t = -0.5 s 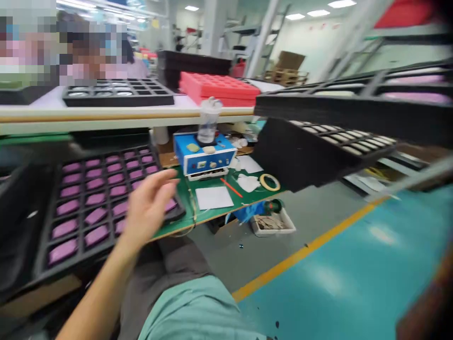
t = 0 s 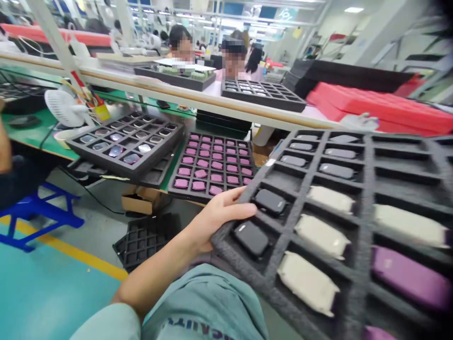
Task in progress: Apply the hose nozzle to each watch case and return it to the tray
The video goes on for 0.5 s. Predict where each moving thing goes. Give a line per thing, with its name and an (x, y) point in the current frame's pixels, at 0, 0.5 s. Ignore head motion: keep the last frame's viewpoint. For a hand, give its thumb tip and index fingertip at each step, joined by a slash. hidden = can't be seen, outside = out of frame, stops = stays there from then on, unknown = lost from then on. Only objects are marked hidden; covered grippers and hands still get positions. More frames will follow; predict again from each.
foam tray of multicolored cases: (354, 227) (225, 179)
left hand: (258, 204)/(267, 190) (179, 173)/(178, 164)

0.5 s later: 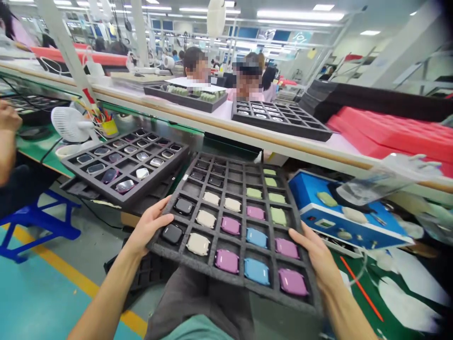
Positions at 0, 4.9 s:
right hand: (286, 227)/(284, 213) (182, 204)/(190, 197)

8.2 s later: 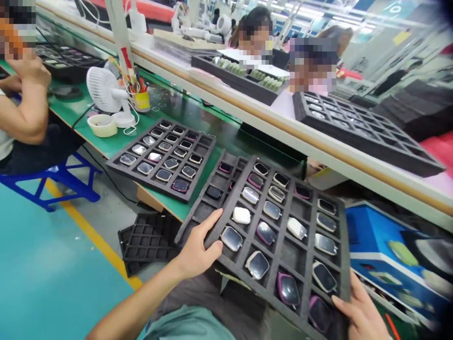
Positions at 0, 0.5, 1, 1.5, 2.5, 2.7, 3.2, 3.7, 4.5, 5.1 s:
foam tray of silver and purple watches: (282, 236) (261, 216) (211, 166) (172, 149) (269, 250) (275, 244) stops
purple-framed watch: hidden hidden hidden (298, 178) (298, 178) (298, 178) (289, 177) (298, 210) (290, 221) (290, 221)
purple-framed watch: (225, 168) (225, 168) (225, 168) (225, 168) (225, 168) (225, 168) (227, 161) (235, 152) (259, 206) (290, 278)
purple-framed watch: hidden hidden hidden (279, 172) (279, 172) (279, 172) (279, 172) (279, 172) (275, 170) (309, 264)
silver-framed watch: (261, 169) (247, 164) (207, 124) (166, 114) (247, 181) stops
silver-framed watch: (281, 179) (266, 173) (227, 132) (184, 119) (268, 191) stops
silver-framed watch: hidden (234, 188) hidden hidden (234, 214) (238, 212) stops
silver-framed watch: hidden (261, 186) hidden hidden (264, 208) stops
silver-framed watch: hidden (255, 200) hidden hidden (257, 229) (263, 226) stops
silver-framed watch: hidden (306, 195) hidden hidden (312, 216) stops
silver-framed watch: hidden (304, 210) hidden hidden (310, 233) stops
silver-framed watch: hidden (304, 228) hidden hidden (313, 258) stops
silver-framed watch: hidden (303, 256) hidden hidden (317, 293) stops
silver-framed watch: hidden (278, 216) hidden hidden (285, 244) stops
silver-framed watch: hidden (227, 206) hidden hidden (227, 239) (230, 237) stops
left hand: (219, 242)/(222, 209) (211, 226)/(208, 202) (188, 181)/(190, 161) (126, 155)/(125, 140) (199, 258)/(219, 237) (213, 208)/(223, 200) (225, 164)/(228, 160) (238, 159)/(237, 152) (293, 287)/(291, 282) (250, 178)/(249, 175)
right hand: (329, 283)/(341, 264) (310, 270)/(317, 247) (249, 208)/(262, 185) unknown

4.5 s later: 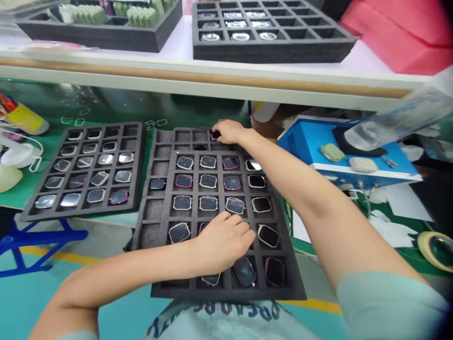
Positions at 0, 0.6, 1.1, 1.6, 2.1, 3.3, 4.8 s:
purple-framed watch: (199, 187) (240, 237) stops
purple-framed watch: (215, 134) (250, 220) (247, 217) (229, 224) stops
silver-framed watch: (185, 162) (188, 163) (190, 161) (188, 192) hidden (183, 136) (182, 136)
silver-framed watch: (208, 161) (208, 161) (208, 161) (208, 161) (207, 161) (200, 135) (200, 135)
silver-framed watch: (183, 202) (183, 202) (183, 202) (186, 204) (190, 206) hidden (165, 136)
left hand: (245, 245)/(244, 240) (182, 163)/(184, 159) (186, 166)/(191, 159) (182, 195)/(186, 188) (181, 210)/(184, 207) (182, 141)/(186, 135) (210, 209)/(210, 208)
right hand: (220, 141)/(213, 134) (253, 221)/(242, 212) (249, 226)/(240, 213) (232, 232)/(225, 225) (212, 166)/(208, 161) (206, 150)/(198, 146) (211, 189)/(209, 184)

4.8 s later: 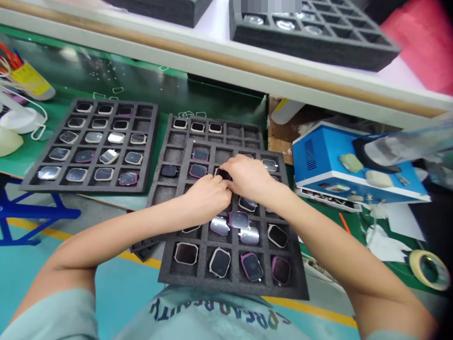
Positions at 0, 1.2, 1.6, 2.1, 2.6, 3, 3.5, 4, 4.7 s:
purple-framed watch: (239, 220) (239, 220) (239, 220) (239, 220) (239, 220) (239, 220) (245, 217) (228, 195) (221, 201)
silver-framed watch: (222, 174) (252, 131) stops
silver-framed watch: (270, 165) (270, 157) (272, 155) (258, 136) hidden hidden hidden hidden hidden
silver-framed watch: (272, 179) (272, 179) (274, 178) (275, 178) (258, 130) (238, 132) hidden hidden hidden
silver-framed watch: (275, 201) (275, 201) (275, 201) (275, 201) (275, 201) (276, 201) (278, 201) (286, 202) (280, 234)
left hand: (221, 200)/(221, 199) (240, 131)/(243, 125) (270, 186)/(270, 186) (271, 179)/(273, 173) (256, 142)/(262, 127) (234, 141)/(241, 136) (258, 203)/(255, 187) (230, 203)/(233, 192) (181, 237)/(173, 222)
right hand: (225, 180)/(222, 175) (271, 163)/(263, 156) (273, 161)/(263, 155) (255, 144)/(250, 135) (287, 154)/(279, 148) (280, 206)/(269, 196) (280, 206)/(273, 197) (282, 208)/(277, 199) (278, 243)/(277, 228)

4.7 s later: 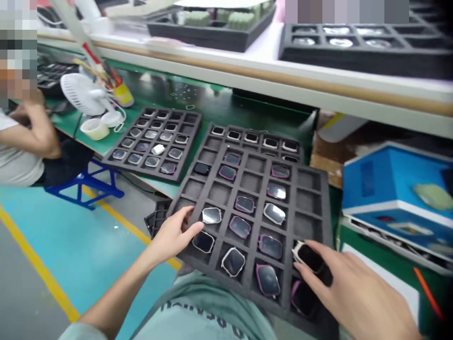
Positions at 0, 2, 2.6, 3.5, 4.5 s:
foam tray of silver and purple watches: (255, 217) hidden (152, 202) (149, 196) (151, 198)
purple-framed watch: (276, 191) hidden (166, 170) (164, 168) (160, 171)
purple-framed watch: (270, 246) hidden (166, 217) (161, 215) (161, 215)
purple-framed watch: (245, 204) hidden (146, 194) (141, 190) (142, 192)
silver-framed watch: (308, 255) (232, 145) (237, 149) (245, 155) (245, 155)
silver-framed watch: (311, 264) (231, 145) (230, 149) stops
purple-framed watch: hidden (228, 160) (229, 161) (185, 151) (177, 154)
black watch: (202, 169) hidden hidden (207, 173) (183, 216)
silver-framed watch: (274, 213) hidden (165, 190) (162, 187) (160, 189)
silver-framed watch: (212, 215) hidden (109, 212) (104, 209) (101, 213)
right hand: (303, 263)/(305, 248) (226, 153)/(226, 146) (227, 165)/(226, 156) (208, 179)/(207, 172) (164, 194)/(163, 192)

